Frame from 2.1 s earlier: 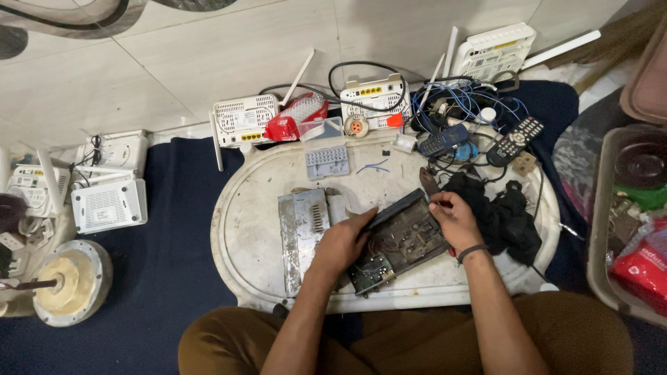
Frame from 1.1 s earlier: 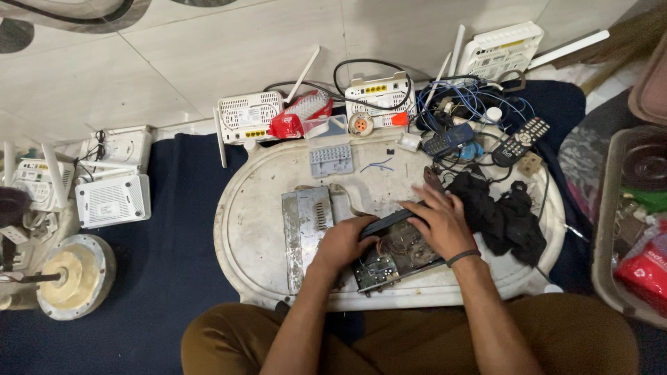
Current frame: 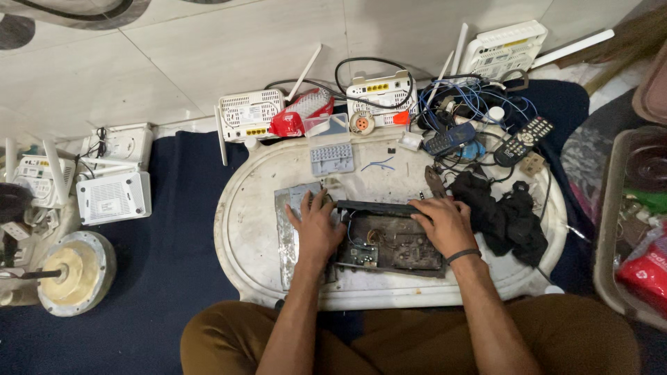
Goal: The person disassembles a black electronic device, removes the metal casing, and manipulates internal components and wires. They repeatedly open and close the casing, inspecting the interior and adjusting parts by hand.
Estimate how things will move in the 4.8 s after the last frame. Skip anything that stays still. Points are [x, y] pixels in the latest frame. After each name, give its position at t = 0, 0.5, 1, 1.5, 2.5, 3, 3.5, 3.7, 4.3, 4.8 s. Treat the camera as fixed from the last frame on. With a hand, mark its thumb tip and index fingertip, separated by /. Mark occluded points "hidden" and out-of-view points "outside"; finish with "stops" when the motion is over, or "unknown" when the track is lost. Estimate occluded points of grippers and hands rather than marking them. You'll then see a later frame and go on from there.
black front panel strip: [379, 207] [378, 207] [382, 210] [391, 204] [409, 175] [417, 171] [382, 200] [384, 205] [386, 210] [394, 205]
left hand: [343, 226]/[334, 206] [338, 219]/[335, 201] [336, 218]/[335, 198] [335, 217]/[332, 200] [390, 231]/[375, 210] [391, 251]/[385, 210] [335, 208]/[330, 194] [331, 209]/[326, 194] [333, 217]/[336, 201] [331, 213]/[338, 189]
right hand: [414, 216]/[412, 204] [411, 220]/[409, 207] [409, 223]/[409, 208] [418, 219]/[426, 188] [403, 223]/[398, 199] [412, 212]/[407, 197] [403, 220]/[402, 201] [404, 221]/[405, 205] [407, 223]/[405, 208] [422, 218]/[419, 204]

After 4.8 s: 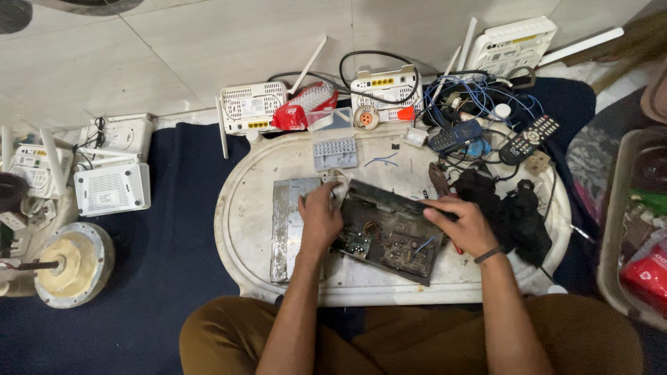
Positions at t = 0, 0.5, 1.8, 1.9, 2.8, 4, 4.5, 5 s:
black front panel strip: [398, 201] [398, 199] [389, 212] [387, 209] [387, 204] stops
gray ribbon cable: [341, 187] [342, 182] [371, 254] stops
left hand: [334, 208]/[341, 184] [348, 211]/[352, 198] [357, 235]/[354, 230] [343, 213]/[334, 213] [345, 208]/[347, 198] [339, 208]/[343, 200] [338, 211]/[342, 201] [336, 215]/[340, 202]
right hand: [426, 214]/[423, 201] [430, 211]/[428, 202] [409, 221]/[412, 208] [407, 220]/[411, 207] [436, 198]/[428, 194] [422, 222]/[422, 214] [411, 228]/[415, 220] [420, 224]/[428, 192]

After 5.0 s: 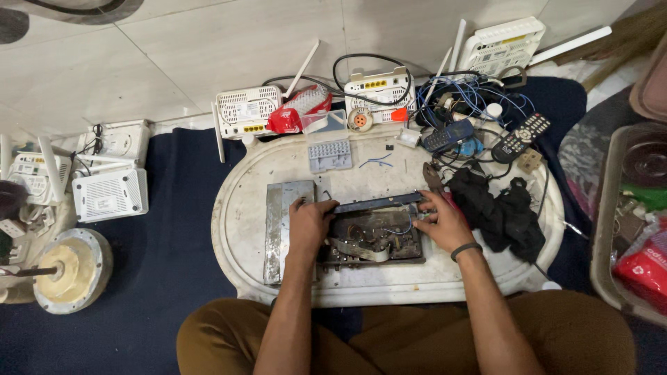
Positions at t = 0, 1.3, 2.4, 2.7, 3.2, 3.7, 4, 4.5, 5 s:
left hand: [332, 216]/[335, 203] [340, 213]/[350, 205] [344, 229]/[348, 209] [344, 230]/[348, 210] [342, 227]/[347, 210] [338, 228]/[337, 205] [328, 235]/[327, 212] [325, 227]/[323, 215] [334, 217]/[327, 225]
right hand: [415, 224]/[423, 192] [411, 224]/[414, 199] [409, 231]/[409, 205] [408, 234]/[410, 208] [410, 234]/[409, 204] [425, 226]/[429, 188] [424, 225]/[425, 193] stops

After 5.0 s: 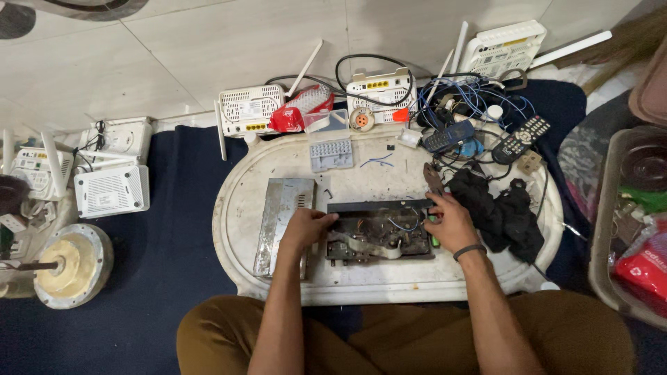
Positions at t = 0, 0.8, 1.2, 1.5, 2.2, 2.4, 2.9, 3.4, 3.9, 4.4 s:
black electronic device chassis: [379, 232] [394, 204] [394, 207] stops
black front panel strip: [378, 206] [395, 192] [396, 196] [398, 196] [399, 196] [397, 196] hidden hidden hidden hidden
gray ribbon cable: [369, 248] [363, 259] [363, 264] stops
left hand: [335, 217]/[328, 224] [368, 222]/[356, 193] [374, 236]/[363, 202] [378, 237]/[368, 206] [381, 240]/[365, 207] [380, 235]/[361, 206] [387, 239]/[365, 214] [388, 235]/[366, 212] [386, 231]/[367, 208] [388, 237]/[368, 209]
right hand: [425, 223]/[427, 194] [435, 201]/[444, 174] [440, 200]/[444, 173] [447, 200]/[445, 172] [447, 201]/[447, 171] [437, 205]/[444, 165] [421, 213]/[418, 181] [423, 211]/[423, 183] [425, 215]/[421, 184] [415, 215]/[418, 183]

